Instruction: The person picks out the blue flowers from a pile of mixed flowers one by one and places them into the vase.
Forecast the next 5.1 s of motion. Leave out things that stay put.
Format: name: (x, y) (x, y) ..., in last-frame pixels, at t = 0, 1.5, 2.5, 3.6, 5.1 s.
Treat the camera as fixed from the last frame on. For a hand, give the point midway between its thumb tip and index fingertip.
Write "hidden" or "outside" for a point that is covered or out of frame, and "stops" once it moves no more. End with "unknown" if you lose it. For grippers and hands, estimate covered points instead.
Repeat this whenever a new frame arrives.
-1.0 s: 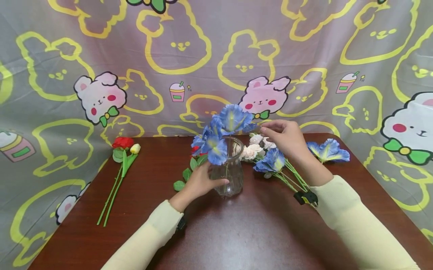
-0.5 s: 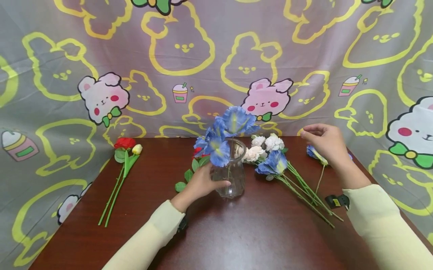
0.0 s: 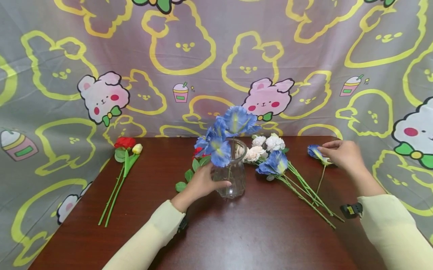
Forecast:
blue artificial iris flower: (322, 157) (322, 157) (327, 157) (337, 150) (341, 96)
right hand: (320, 148) (320, 186) (319, 188) (322, 183) (312, 145)

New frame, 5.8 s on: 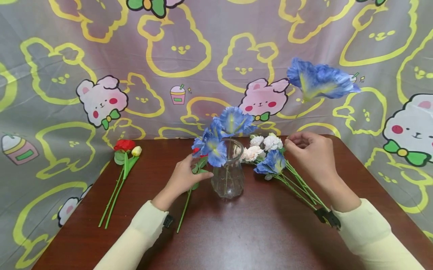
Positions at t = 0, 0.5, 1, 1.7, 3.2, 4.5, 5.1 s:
blue artificial iris flower: (314, 87) (292, 89) (263, 102) (245, 117) (260, 87) (262, 123) (255, 131)
left hand: (206, 163) (197, 148) (221, 140) (240, 146) (246, 116) (242, 143) (238, 148)
right hand: (289, 142) (271, 149) (247, 162) (236, 172) (238, 159) (232, 164) (231, 162)

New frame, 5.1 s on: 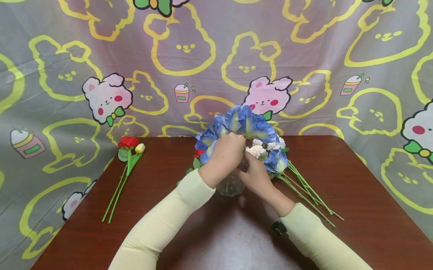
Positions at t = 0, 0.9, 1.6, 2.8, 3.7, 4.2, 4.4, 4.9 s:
left hand: (240, 147) (237, 147) (238, 144) (191, 136) (221, 166) (226, 166) stops

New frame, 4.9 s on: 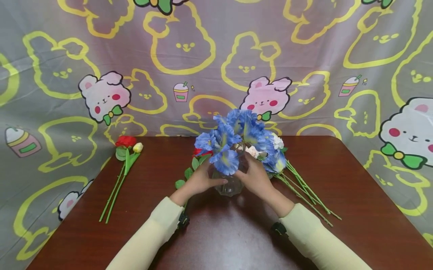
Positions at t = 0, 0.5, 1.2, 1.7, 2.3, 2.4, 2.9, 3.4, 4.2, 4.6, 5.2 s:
blue artificial iris flower: (277, 164) (277, 164) (277, 164) (277, 164) (277, 164) (277, 164) (277, 164) (274, 163) (278, 154) (284, 147) (296, 130)
right hand: (233, 163) (241, 162) (282, 166) (292, 184) (296, 188) (296, 189) (302, 192) (303, 193) (303, 186) (302, 181) (300, 167)

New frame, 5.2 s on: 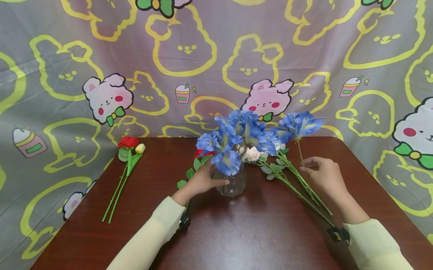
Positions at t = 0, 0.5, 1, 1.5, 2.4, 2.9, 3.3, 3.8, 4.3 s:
blue artificial iris flower: (297, 130) (307, 113) (305, 101) (303, 96) (262, 102) (249, 117) (244, 124) (242, 117) (242, 87)
left hand: (222, 167) (223, 166) (224, 167) (209, 157) (225, 138) (244, 143) (242, 139) (239, 132) (239, 111)
right hand: (301, 168) (301, 154) (292, 147) (286, 147) (252, 154) (243, 163) (238, 167) (243, 168) (246, 175)

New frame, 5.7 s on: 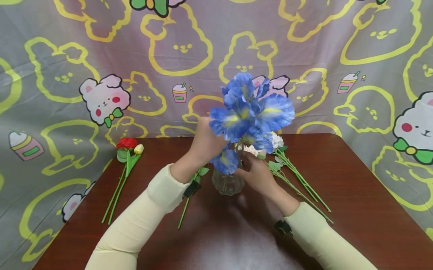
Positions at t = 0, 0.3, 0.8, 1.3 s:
blue artificial iris flower: (249, 113) (251, 123) (254, 135) (252, 140)
left hand: (231, 128) (235, 135) (236, 144) (238, 147)

